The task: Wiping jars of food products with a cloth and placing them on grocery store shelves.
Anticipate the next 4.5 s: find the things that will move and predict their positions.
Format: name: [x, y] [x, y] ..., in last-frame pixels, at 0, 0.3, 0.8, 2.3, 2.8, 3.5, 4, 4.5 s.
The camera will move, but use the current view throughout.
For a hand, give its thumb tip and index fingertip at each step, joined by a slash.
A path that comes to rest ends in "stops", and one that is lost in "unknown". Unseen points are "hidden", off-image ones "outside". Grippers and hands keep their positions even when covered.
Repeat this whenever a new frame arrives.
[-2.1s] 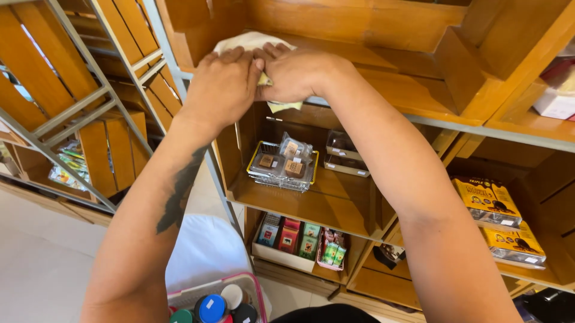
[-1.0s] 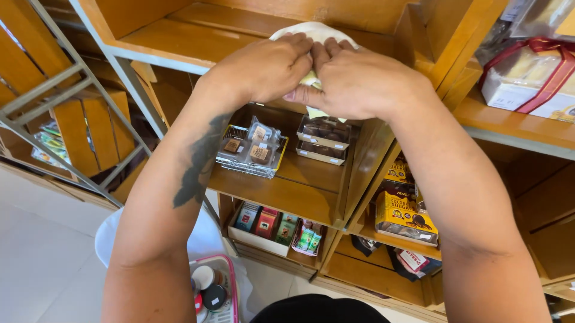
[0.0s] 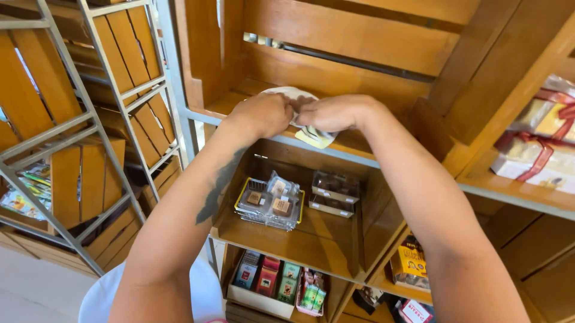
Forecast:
white and pale yellow cloth: [298, 111] [273, 101] [277, 91] [325, 125] [251, 106] [302, 113] [398, 139] [371, 135]
left hand: [291, 107]/[288, 113] [258, 99]/[249, 91] [268, 97]/[265, 87] [322, 126]/[301, 125] [233, 119]/[233, 97] [288, 132]/[289, 111] [378, 167]/[385, 138] [360, 160]/[363, 131]
right hand: [294, 118]/[298, 122] [258, 100]/[269, 107] [272, 95]/[281, 97] [331, 141]/[330, 128] [242, 124]/[250, 101] [313, 144]/[303, 113] [396, 173]/[409, 144] [374, 164]/[382, 138]

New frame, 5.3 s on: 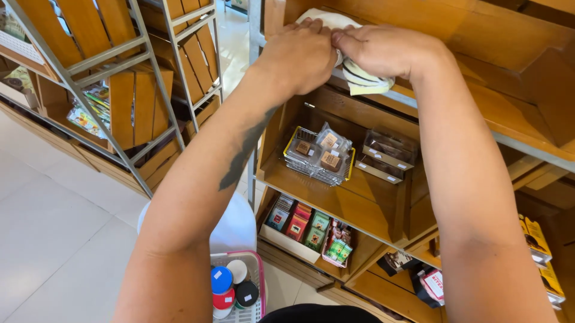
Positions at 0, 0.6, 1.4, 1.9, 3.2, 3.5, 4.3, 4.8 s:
white and pale yellow cloth: [341, 49] [343, 31] [356, 29] [449, 44] [352, 33] [315, 29] [318, 29] [381, 43]
left hand: [328, 52]/[323, 40] [326, 32]/[321, 33] [350, 38]/[339, 35] [443, 57]/[434, 38] [342, 49]/[346, 29] [310, 39]/[308, 18] [315, 42]/[309, 26] [375, 64]/[364, 45]
right hand: [341, 36]/[343, 51] [335, 11]/[329, 22] [370, 38]/[365, 49] [466, 64]/[459, 66] [361, 50]/[362, 48] [319, 38]/[327, 41] [326, 42]/[333, 53] [387, 66]/[390, 63]

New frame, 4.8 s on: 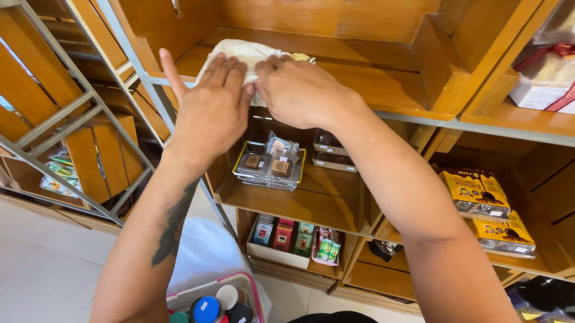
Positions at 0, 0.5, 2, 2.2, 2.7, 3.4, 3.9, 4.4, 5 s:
white and pale yellow cloth: [252, 63] [331, 67] [286, 41] [330, 52] [362, 67] [226, 71] [236, 58] [245, 47] [350, 43]
left hand: [251, 84]/[240, 68] [330, 84]/[321, 71] [280, 53]/[282, 37] [322, 66]/[322, 54] [351, 89]/[344, 92] [212, 81]/[209, 69] [227, 64]/[221, 62] [240, 57]/[238, 49] [341, 59]/[340, 55]
right hand: [261, 83]/[272, 78] [344, 83]/[356, 81] [309, 53]/[316, 56] [354, 67]/[357, 62] [392, 95]/[392, 95] [223, 75]/[238, 71] [243, 53]/[230, 60] [268, 51]/[247, 36] [379, 61]/[383, 61]

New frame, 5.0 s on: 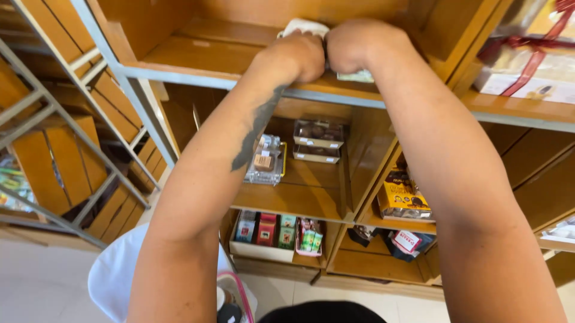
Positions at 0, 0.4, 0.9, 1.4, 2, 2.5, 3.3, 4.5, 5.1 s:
white and pale yellow cloth: [322, 47] [336, 73] [241, 48] [226, 55] [236, 45] [333, 48] [290, 58] [186, 70] [307, 67]
left hand: [314, 62]/[313, 57] [325, 85]/[321, 85] [238, 56]/[227, 56] [214, 66]/[212, 58] [239, 58]/[239, 40] [334, 60]/[334, 50] [289, 78]/[284, 57] [192, 82]/[194, 63] [311, 93]/[304, 66]
right hand: [349, 63]/[352, 63] [366, 89]/[371, 95] [247, 53]/[243, 48] [242, 53]/[232, 60] [274, 60]/[265, 61] [368, 64]/[365, 67] [308, 79]/[306, 71] [200, 89]/[206, 95] [333, 90]/[325, 65]

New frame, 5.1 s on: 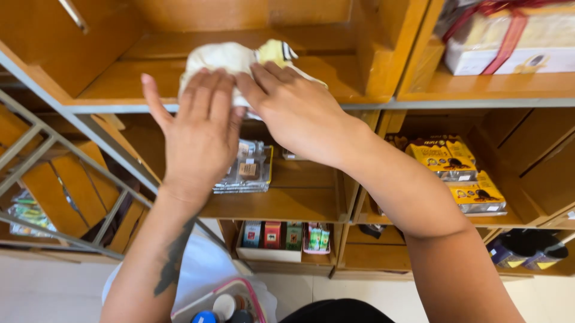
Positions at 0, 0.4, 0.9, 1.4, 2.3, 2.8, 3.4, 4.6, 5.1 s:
white and pale yellow cloth: [241, 72] [270, 76] [255, 75] [238, 76] [110, 75] [140, 74] [242, 53] [182, 41] [267, 44]
left hand: [243, 103]/[229, 74] [268, 120]/[265, 77] [214, 85]/[191, 47] [205, 46]/outside [127, 77]/[113, 69] [158, 80]/[140, 66] [260, 58]/[248, 49] outside/[203, 44] [260, 23]/[296, 30]
right hand: [265, 98]/[249, 70] [303, 111]/[283, 72] [273, 63]/[248, 35] [242, 31]/outside [141, 89]/[151, 93] [165, 95]/[170, 89] [262, 77]/[265, 80] [216, 50]/[228, 39] [294, 65]/[279, 35]

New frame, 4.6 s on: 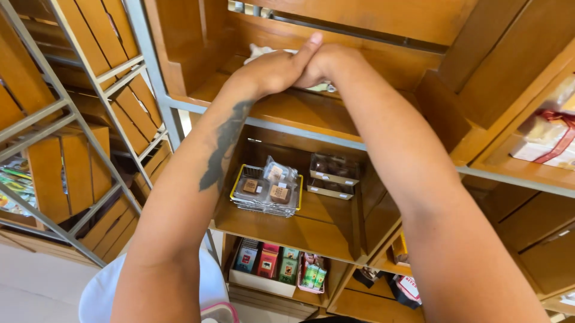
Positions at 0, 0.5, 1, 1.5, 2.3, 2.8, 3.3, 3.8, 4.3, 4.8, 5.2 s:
white and pale yellow cloth: [287, 68] [376, 93] [328, 142] [227, 169] [270, 243] [227, 315] [271, 297] [259, 299] [259, 293] [286, 267] [272, 298]
left hand: [316, 40]/[299, 75] [407, 81]/[392, 88] [351, 164]/[327, 145] [222, 187]/[215, 158] [176, 283]/[211, 265] [196, 307]/[229, 290] [277, 314]/[265, 288] [246, 313]/[238, 296] [245, 295]/[247, 287] [246, 296]/[247, 290] [251, 322]/[244, 317]
right hand: [302, 82]/[309, 75] [385, 114]/[370, 87] [343, 153]/[338, 139] unknown

